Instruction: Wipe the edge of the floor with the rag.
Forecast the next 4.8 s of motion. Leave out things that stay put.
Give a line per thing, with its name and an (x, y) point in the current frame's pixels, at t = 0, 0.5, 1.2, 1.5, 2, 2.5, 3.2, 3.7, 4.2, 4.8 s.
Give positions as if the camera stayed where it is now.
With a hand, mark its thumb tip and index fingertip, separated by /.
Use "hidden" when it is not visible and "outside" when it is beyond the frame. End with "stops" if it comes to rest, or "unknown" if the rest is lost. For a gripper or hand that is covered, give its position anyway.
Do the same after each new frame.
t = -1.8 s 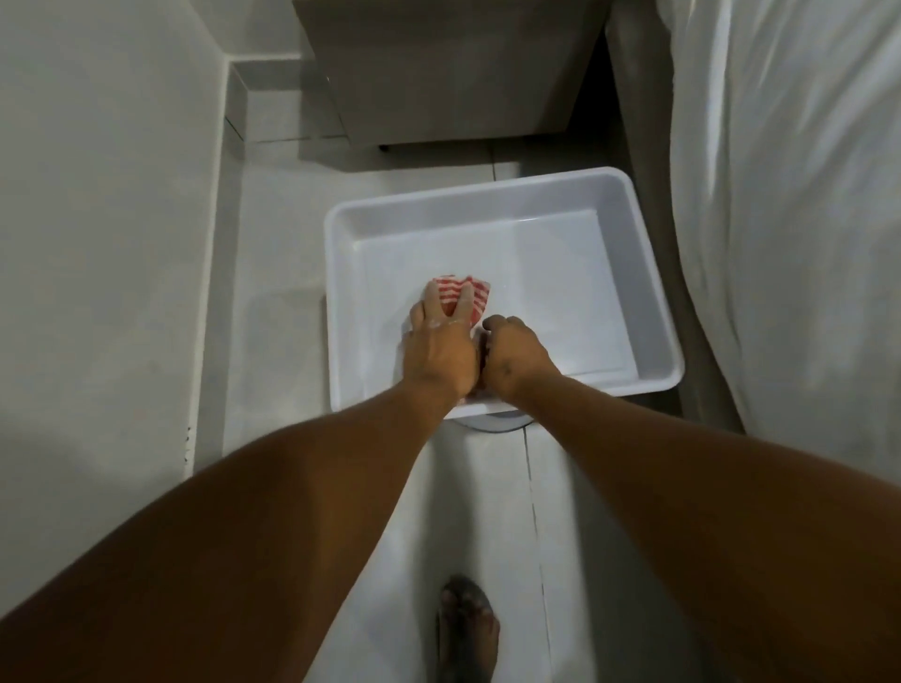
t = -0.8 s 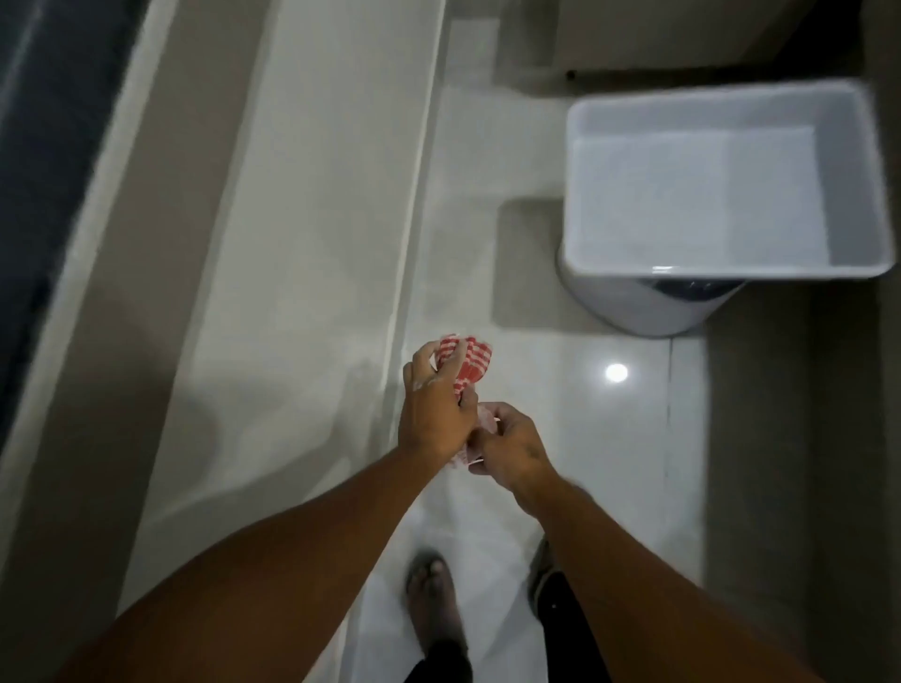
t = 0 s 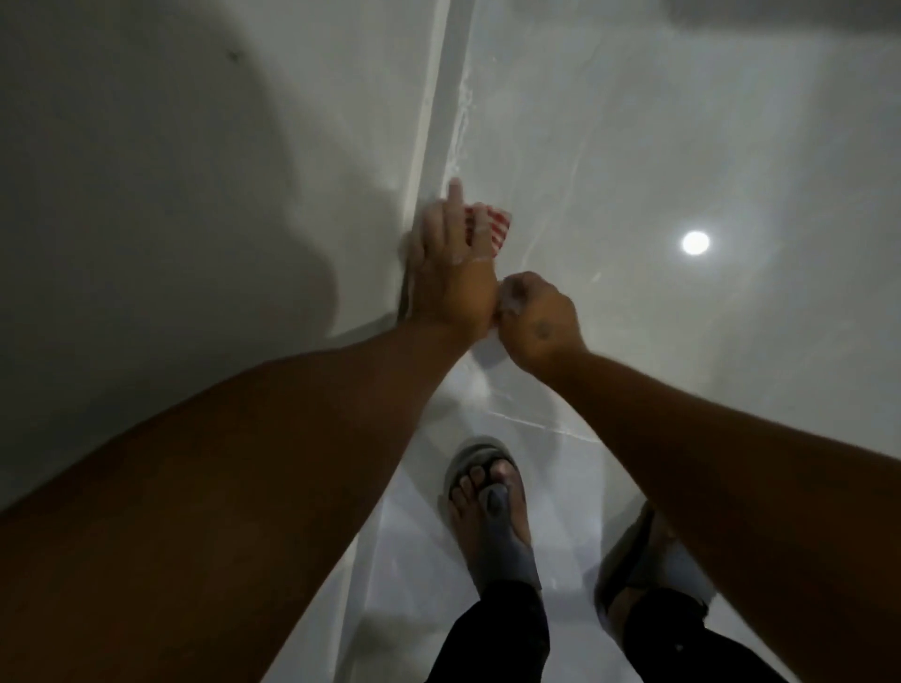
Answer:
red and white checkered rag: (476, 253) (460, 244) (482, 142) (478, 168) (518, 140) (495, 38) (465, 199) (488, 82) (467, 188) (492, 56)
left hand: (480, 244)/(463, 197) (509, 278)/(472, 227) (516, 201)/(496, 125) (489, 221)/(494, 151) (530, 198)/(558, 147) (528, 98)/(522, 16) (492, 240)/(483, 182) (508, 123)/(507, 58) (498, 208)/(479, 174) (534, 112)/(507, 38)
right hand: (503, 300)/(496, 295) (590, 222)/(626, 157) (590, 223)/(626, 153) (591, 224)/(627, 155) (590, 225)/(625, 156) (592, 224)/(628, 155) (591, 227)/(625, 157) (591, 226)/(626, 156) (590, 226)/(625, 157) (588, 229)/(621, 162)

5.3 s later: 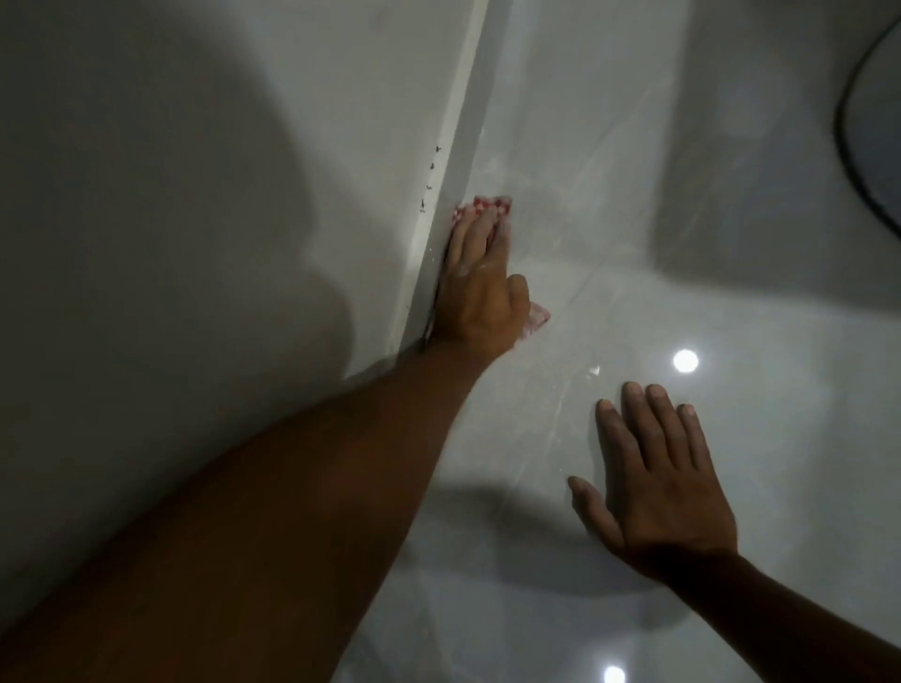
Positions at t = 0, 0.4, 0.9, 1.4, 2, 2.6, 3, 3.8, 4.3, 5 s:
red and white checkered rag: (481, 239) (472, 265) (497, 169) (497, 291) (501, 177) (521, 190) (485, 328) (516, 106) (448, 382) (481, 253)
left hand: (505, 276)/(497, 216) (506, 307)/(484, 246) (524, 195)/(516, 143) (529, 339)/(521, 279) (540, 185)/(503, 133) (550, 207)/(544, 173) (520, 366)/(511, 315) (559, 156)/(536, 75) (477, 432)/(465, 367) (509, 295)/(501, 230)

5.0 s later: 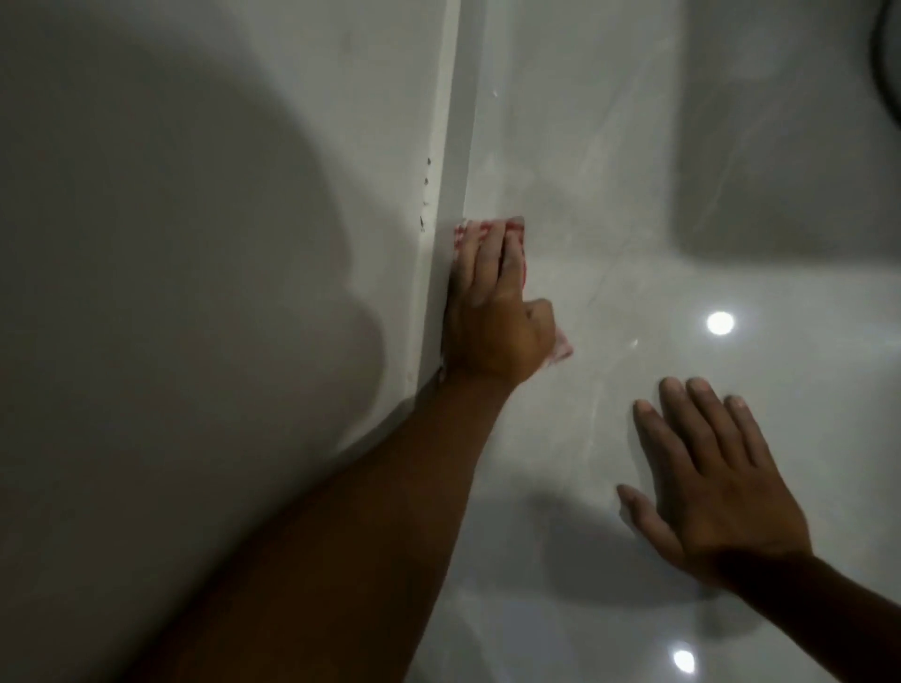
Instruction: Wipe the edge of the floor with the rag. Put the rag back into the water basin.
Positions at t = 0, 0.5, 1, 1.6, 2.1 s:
red and white checkered rag: (490, 262) (515, 97) (466, 465) (551, 666) hidden
left hand: (526, 302)/(508, 235) (560, 129)/(537, 57) (509, 538)/(484, 437) outside/(577, 610) unknown
right hand: (627, 484)/(653, 399) (627, 485)/(653, 402) (628, 489)/(652, 404) outside unknown

